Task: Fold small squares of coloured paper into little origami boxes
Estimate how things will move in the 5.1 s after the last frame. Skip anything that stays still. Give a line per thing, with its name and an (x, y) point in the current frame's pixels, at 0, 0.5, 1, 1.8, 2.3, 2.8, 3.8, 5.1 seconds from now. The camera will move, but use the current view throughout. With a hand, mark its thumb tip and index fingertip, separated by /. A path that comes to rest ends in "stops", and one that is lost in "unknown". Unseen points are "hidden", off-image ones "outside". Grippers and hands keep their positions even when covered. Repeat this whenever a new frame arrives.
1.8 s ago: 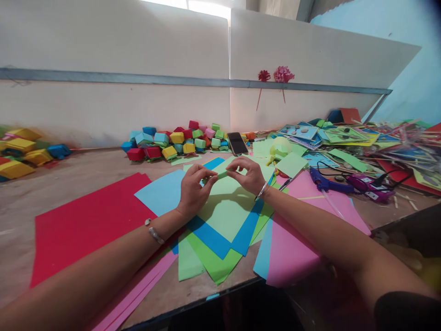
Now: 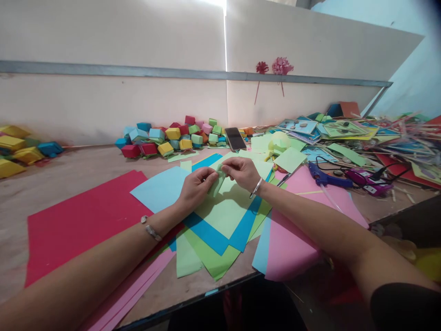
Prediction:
small light green folded paper: (220, 177) (224, 174) (219, 176) (224, 185) (224, 184) (224, 186) (222, 185) (221, 184)
left hand: (218, 173)/(215, 180) (219, 177)/(217, 179) (212, 171)/(212, 176) (212, 187)/(217, 190) (217, 190)/(217, 196) (219, 190)/(216, 195) (220, 191)/(208, 193) (215, 177)/(205, 190)
right hand: (220, 166)/(221, 169) (228, 163)/(229, 165) (225, 169)/(226, 175) (234, 181)/(226, 185) (232, 185)/(228, 185) (234, 181)/(234, 184) (233, 184)/(233, 185) (234, 180)/(232, 182)

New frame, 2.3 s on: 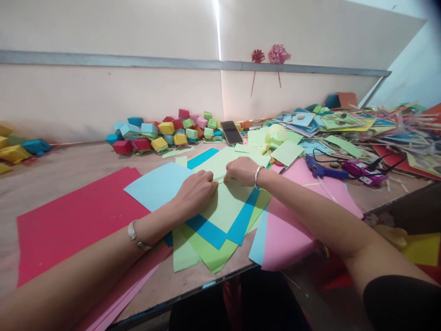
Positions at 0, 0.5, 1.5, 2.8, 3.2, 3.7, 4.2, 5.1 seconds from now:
small light green folded paper: (220, 179) (221, 181) (218, 180) (217, 179) (221, 177) (213, 168) (213, 169) (212, 177)
left hand: (213, 185)/(213, 191) (216, 185)/(213, 191) (216, 186)/(204, 189) (211, 172)/(201, 185) (212, 175)/(210, 171) (205, 166)/(197, 157) (203, 167)/(207, 166) (212, 170)/(207, 171)
right hand: (229, 180)/(224, 180) (230, 176)/(230, 179) (229, 178)/(229, 180) (230, 174)/(228, 177) (230, 172)/(229, 177) (228, 164)/(227, 170) (220, 166)/(219, 160) (217, 173)/(223, 174)

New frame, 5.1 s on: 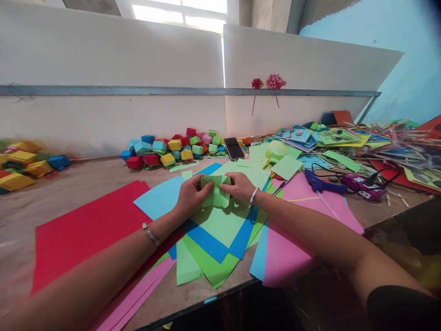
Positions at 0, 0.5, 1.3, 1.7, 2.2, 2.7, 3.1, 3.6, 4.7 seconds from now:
left hand: (215, 184)/(211, 185) (215, 180)/(212, 180) (208, 185)/(214, 179) (216, 184)/(215, 177) (218, 185)/(213, 173) (222, 185)/(213, 183) (213, 189)/(216, 180) (218, 186)/(213, 175) (209, 189)/(215, 190)
right hand: (220, 186)/(226, 188) (221, 182)/(219, 178) (224, 183)/(221, 179) (230, 184)/(219, 182) (221, 183)/(223, 184) (225, 184)/(223, 180) (228, 186)/(221, 180) (223, 187)/(215, 175) (228, 186)/(224, 189)

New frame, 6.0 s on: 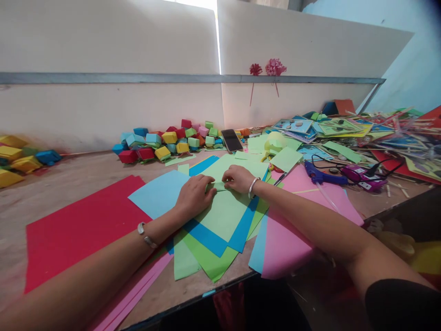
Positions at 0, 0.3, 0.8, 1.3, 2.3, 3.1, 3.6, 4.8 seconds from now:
small light green folded paper: (219, 186) (220, 185) (220, 186) (219, 190) (226, 190) (227, 191) (225, 187) (220, 189)
left hand: (213, 188)/(214, 183) (210, 183)/(212, 184) (211, 181)/(214, 183) (214, 187)/(212, 189) (211, 192)/(222, 194) (219, 194)/(218, 200) (219, 194)/(218, 201) (215, 187)/(217, 192)
right hand: (224, 185)/(222, 182) (224, 181)/(221, 181) (228, 179)/(223, 182) (228, 184)/(225, 185) (227, 189)/(231, 186) (234, 194)/(240, 188) (232, 182)/(229, 183) (221, 187)/(222, 189)

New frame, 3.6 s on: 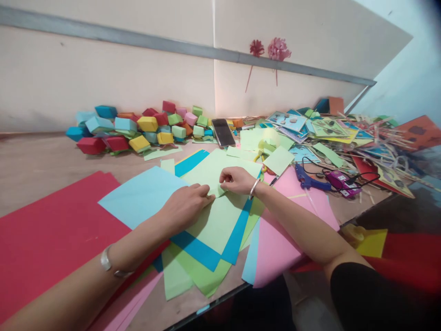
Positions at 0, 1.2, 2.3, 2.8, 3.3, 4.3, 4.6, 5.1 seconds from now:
small light green folded paper: (216, 190) (211, 193) (203, 191) (199, 194) (204, 192) stops
right hand: (224, 184)/(221, 185) (213, 190)/(214, 193) (213, 187)/(213, 191) (205, 195)/(211, 195) (214, 193)/(218, 196) (215, 192)/(218, 196) (216, 192)/(218, 196) (218, 190)/(211, 188)

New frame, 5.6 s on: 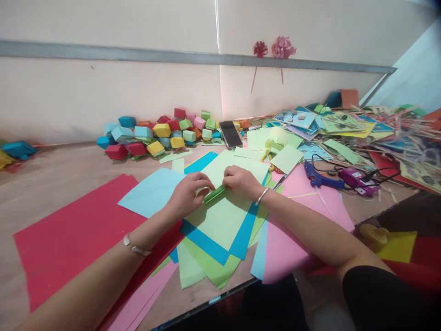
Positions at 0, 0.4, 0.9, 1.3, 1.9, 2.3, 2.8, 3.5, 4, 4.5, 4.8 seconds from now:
small light green folded paper: (214, 193) (216, 189) (217, 192) (214, 190) (214, 188) (213, 188) (216, 191) (226, 192) (227, 192) (227, 193) (222, 195)
left hand: (208, 186)/(214, 190) (207, 190)/(213, 192) (206, 189)/(209, 186) (198, 184)/(206, 186) (214, 192)/(207, 183) (213, 193)/(207, 183) (218, 198)/(215, 187) (219, 200)/(217, 189) (219, 200)/(217, 189) (219, 198)/(217, 189) (213, 193)/(215, 191)
right hand: (226, 183)/(226, 188) (225, 184)/(226, 189) (230, 191)/(226, 195) (230, 190)/(225, 196) (228, 188)/(227, 191) (227, 187)/(226, 189) (226, 189)/(225, 190) (241, 180)/(234, 178) (236, 179)/(234, 180) (238, 182)/(236, 184) (231, 187)/(229, 187)

